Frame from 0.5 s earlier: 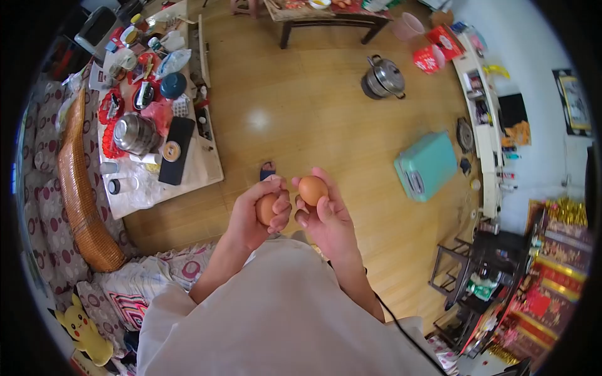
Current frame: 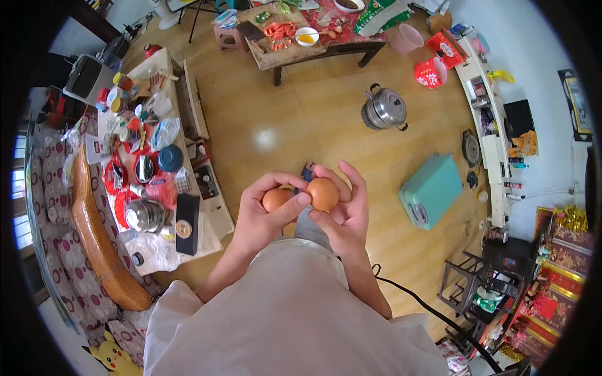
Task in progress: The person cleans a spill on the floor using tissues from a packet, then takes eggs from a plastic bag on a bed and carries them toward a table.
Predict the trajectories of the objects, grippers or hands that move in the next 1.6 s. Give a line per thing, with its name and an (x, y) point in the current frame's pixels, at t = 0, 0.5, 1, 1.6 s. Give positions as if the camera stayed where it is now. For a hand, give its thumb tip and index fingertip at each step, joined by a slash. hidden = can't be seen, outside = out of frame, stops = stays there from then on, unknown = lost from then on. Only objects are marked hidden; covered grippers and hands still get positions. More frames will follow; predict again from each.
brown egg: (277, 200) (338, 27) (312, 8) (308, 27)
brown egg: (323, 194) (367, 24) (333, 11) (335, 23)
left hand: (305, 195)/(301, 184) (359, 26)/(352, 22) (322, 6)/(319, 9) (315, 25)/(313, 27)
right hand: (311, 210)/(342, 159) (363, 33)/(368, 15) (330, 11)/(334, 9) (338, 20)/(333, 23)

